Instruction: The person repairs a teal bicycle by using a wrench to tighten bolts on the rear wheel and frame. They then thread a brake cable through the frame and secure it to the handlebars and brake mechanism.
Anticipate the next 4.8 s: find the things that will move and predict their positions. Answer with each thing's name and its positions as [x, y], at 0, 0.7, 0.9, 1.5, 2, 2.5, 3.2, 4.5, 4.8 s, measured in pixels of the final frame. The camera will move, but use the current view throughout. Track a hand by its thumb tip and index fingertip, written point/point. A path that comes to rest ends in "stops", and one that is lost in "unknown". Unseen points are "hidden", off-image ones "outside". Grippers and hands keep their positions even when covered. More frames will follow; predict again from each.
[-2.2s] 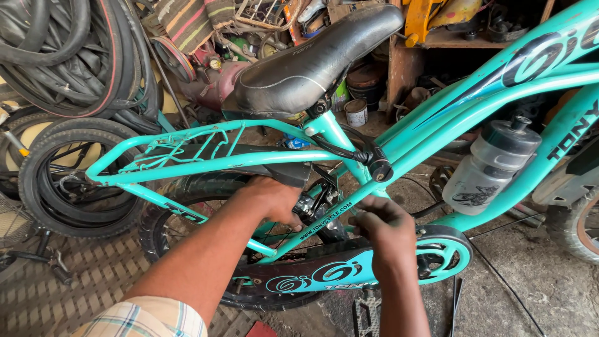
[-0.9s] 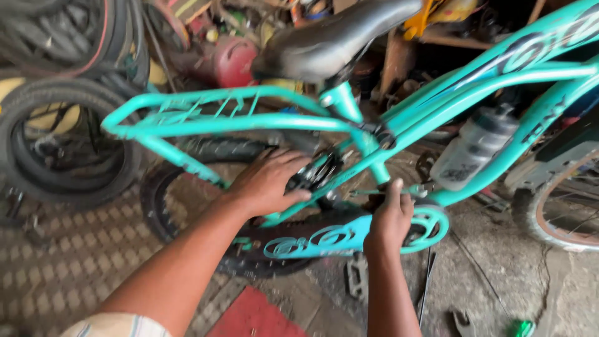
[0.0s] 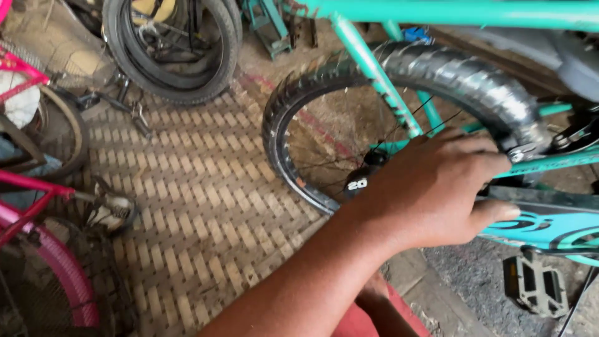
right hand: [344, 273]/[347, 268] outside unknown

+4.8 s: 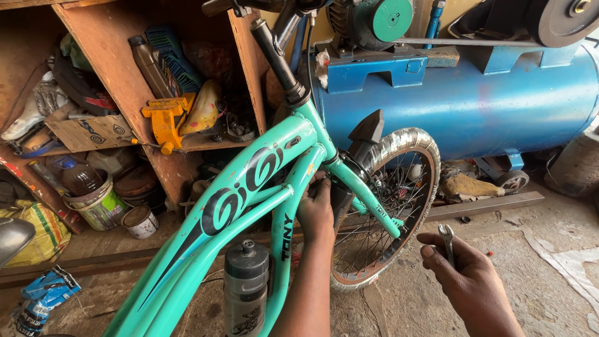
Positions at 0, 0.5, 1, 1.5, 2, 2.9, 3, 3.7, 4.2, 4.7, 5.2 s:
small silver wrench: [448, 244] [447, 246] [423, 258] [316, 170] [302, 168] [321, 178] [325, 178] [382, 293] outside outside outside
teal bicycle: [189, 257] [189, 257] [195, 258] [200, 250] [204, 248] [199, 237] [202, 238] outside stops
left hand: [327, 179]/[320, 170] [324, 179]/[310, 173] [325, 177]/[317, 171] [323, 179]/[309, 170] [317, 181]/[311, 174] [314, 170]/[311, 168] [317, 170]/[312, 168] [342, 228]/[327, 204] outside outside outside
right hand: [424, 246]/[423, 243] [424, 246]/[423, 244] [416, 250]/[416, 254] [340, 169]/[340, 159] [324, 163]/[325, 150] [347, 181]/[354, 192] [348, 183]/[354, 192] [393, 296]/[383, 299] outside outside outside

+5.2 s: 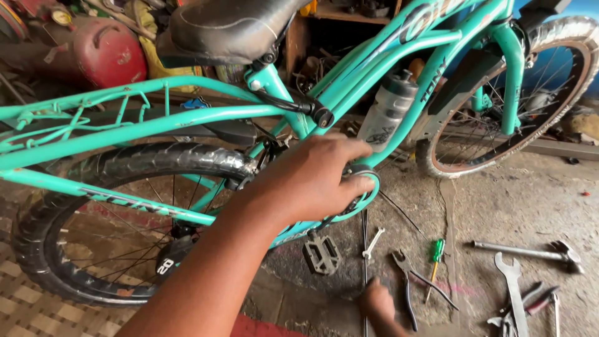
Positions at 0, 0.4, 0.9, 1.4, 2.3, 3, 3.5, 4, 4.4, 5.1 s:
teal bicycle: [360, 75] [360, 75] [360, 75] [360, 75] [353, 43] [329, 68] [247, 80] [206, 81] [167, 71] [201, 69]
black brake cable: [365, 276] [390, 298] [543, 254] outside outside [409, 207] [374, 148] [480, 115] outside outside
left hand: [372, 184]/[368, 151] [398, 204]/[392, 166] [550, 272]/[518, 227] [451, 303]/[457, 231] [171, 69]/[146, 58] [168, 107]/[129, 124] [73, 160]/[56, 141] outside unknown
right hand: [365, 290]/[374, 287] [400, 240]/[395, 245] outside unknown

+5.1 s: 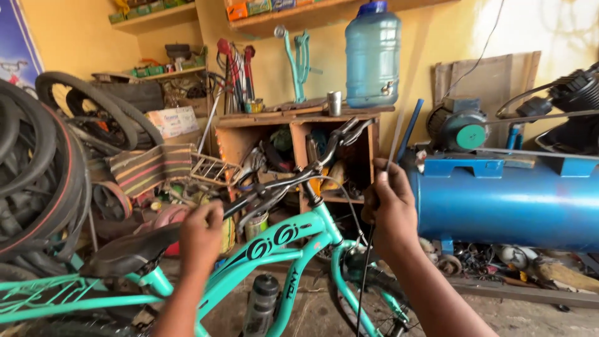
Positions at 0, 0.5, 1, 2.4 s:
teal bicycle: [225, 276] [209, 278] stops
black brake cable: [365, 271] [376, 203] [383, 221] [401, 224]
left hand: [220, 207]/[220, 201] [297, 283]/[295, 286] [280, 251]/[277, 254] [296, 244]/[289, 239]
right hand: [381, 172]/[375, 162] [423, 170]/[414, 171] [354, 226]/[348, 224] [377, 220]/[386, 216]

